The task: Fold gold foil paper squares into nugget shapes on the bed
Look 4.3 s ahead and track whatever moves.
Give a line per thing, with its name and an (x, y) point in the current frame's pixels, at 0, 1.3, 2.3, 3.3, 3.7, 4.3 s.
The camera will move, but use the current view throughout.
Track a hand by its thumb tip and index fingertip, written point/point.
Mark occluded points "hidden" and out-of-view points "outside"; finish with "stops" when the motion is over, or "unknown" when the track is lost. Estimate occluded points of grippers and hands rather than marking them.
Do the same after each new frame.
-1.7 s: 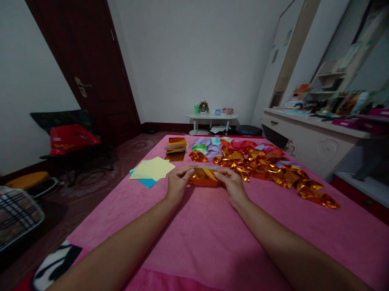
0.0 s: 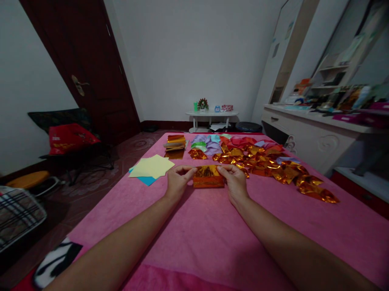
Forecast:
gold foil paper square: (208, 177) (210, 182) (210, 183) (212, 182) (207, 185) (205, 179)
left hand: (197, 169)/(195, 170) (201, 179)/(203, 181) (208, 182)/(203, 180) unknown
right hand: (218, 167)/(221, 169) (217, 177)/(216, 177) (218, 177)/(216, 176) (188, 162)/(193, 159) (206, 168)/(209, 162) (209, 187)/(203, 187)

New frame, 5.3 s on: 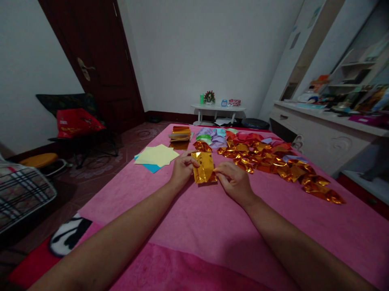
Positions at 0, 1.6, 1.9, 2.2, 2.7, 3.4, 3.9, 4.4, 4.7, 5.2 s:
gold foil paper square: (204, 168) (215, 169) (212, 166) (210, 166) (211, 164) (221, 157) (220, 175) (214, 171) (212, 169) (212, 167)
left hand: (195, 164)/(199, 167) (206, 171)/(211, 169) (198, 169)/(206, 167) (199, 167)/(204, 165) (202, 167)/(204, 158) (215, 182)/(218, 158) (213, 169)/(212, 156) (208, 165)/(206, 157) (208, 167)/(206, 157) (207, 167)/(207, 166)
right hand: (219, 173)/(213, 172) (227, 162)/(226, 168) unknown

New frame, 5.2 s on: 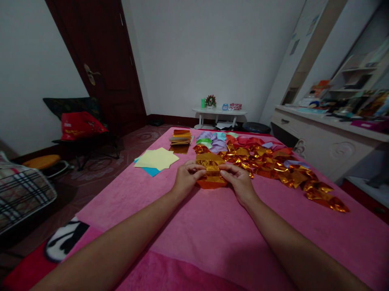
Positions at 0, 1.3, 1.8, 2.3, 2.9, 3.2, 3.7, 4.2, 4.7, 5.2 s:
gold foil paper square: (211, 171) (211, 174) (212, 178) (211, 183) (209, 183) (209, 180) (212, 170) (217, 179) (210, 182) (208, 181)
left hand: (206, 171)/(206, 170) (208, 174)/(207, 172) (207, 173)/(209, 169) (211, 177)/(213, 176) (208, 172)/(205, 174) (202, 167)/(201, 172) (213, 170)/(212, 182) (211, 174)/(212, 178) (205, 170)/(204, 172) (202, 168)/(198, 174)
right hand: (221, 172)/(220, 167) (221, 173)/(223, 169) (220, 173)/(219, 169) (215, 177)/(213, 176) (217, 175)/(218, 177) (220, 174)/(218, 176) (219, 174)/(221, 183) (220, 172)/(221, 159) (219, 173)/(218, 176) (219, 174)/(221, 179)

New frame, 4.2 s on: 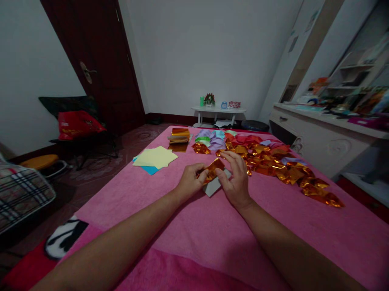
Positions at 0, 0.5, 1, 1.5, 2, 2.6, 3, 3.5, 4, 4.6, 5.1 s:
gold foil paper square: (215, 176) (208, 179) (206, 179) (206, 177) (208, 174) (201, 179) (204, 173) stops
left hand: (209, 172)/(210, 176) (203, 168)/(202, 170) (201, 166)/(197, 171) (194, 161)/(190, 165) (205, 180)/(211, 178) (189, 176)/(198, 181) (205, 186)/(204, 181) (197, 174)/(203, 178) (201, 189)/(202, 188) (202, 183)/(202, 186) (205, 186)/(206, 187)
right hand: (218, 169)/(219, 157) (217, 171)/(216, 173) (217, 172)/(220, 176) (221, 174)/(224, 182) (217, 173)/(222, 183) (217, 178)/(207, 177) (214, 178)/(207, 179) (218, 186)/(203, 179) (217, 194)/(206, 183) (211, 186)/(213, 188) (213, 188)/(209, 187)

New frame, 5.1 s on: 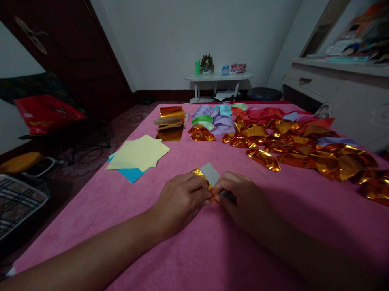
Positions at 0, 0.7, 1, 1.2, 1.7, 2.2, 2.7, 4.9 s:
gold foil paper square: (208, 179) (212, 178) (212, 178) (212, 178) (211, 177) (211, 175) (212, 174) (249, 167)
left hand: (211, 199)/(213, 198) (211, 203)/(216, 198) (209, 200)/(215, 196) (209, 200)/(215, 196) (209, 200)/(216, 197) (215, 196)/(213, 195) (220, 195)/(212, 193) (233, 177)/(227, 188)
right hand: (223, 197)/(218, 198) (237, 201)/(221, 196) (236, 190)/(217, 189) (232, 186)/(219, 189) (220, 183)/(219, 187) (220, 182)/(219, 186) (222, 180)/(219, 164) unknown

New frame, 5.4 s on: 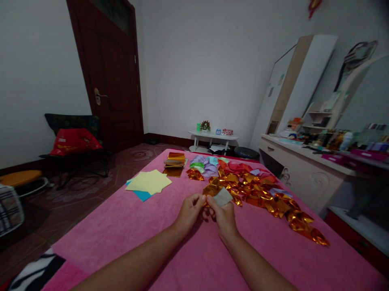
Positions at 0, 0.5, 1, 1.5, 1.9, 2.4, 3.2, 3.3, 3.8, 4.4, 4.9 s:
gold foil paper square: (218, 196) (208, 198) (208, 209) (206, 205) (206, 217) (188, 217) (193, 224) (194, 223) (198, 215) stops
left hand: (207, 195)/(209, 206) (199, 192)/(197, 202) (202, 201)/(204, 206) (199, 196)/(199, 201) (198, 195)/(197, 199) (193, 200)/(187, 203) (204, 209)/(202, 211) (206, 209)/(205, 211) (187, 228)/(197, 229) (189, 232)/(197, 232) (191, 234)/(198, 236)

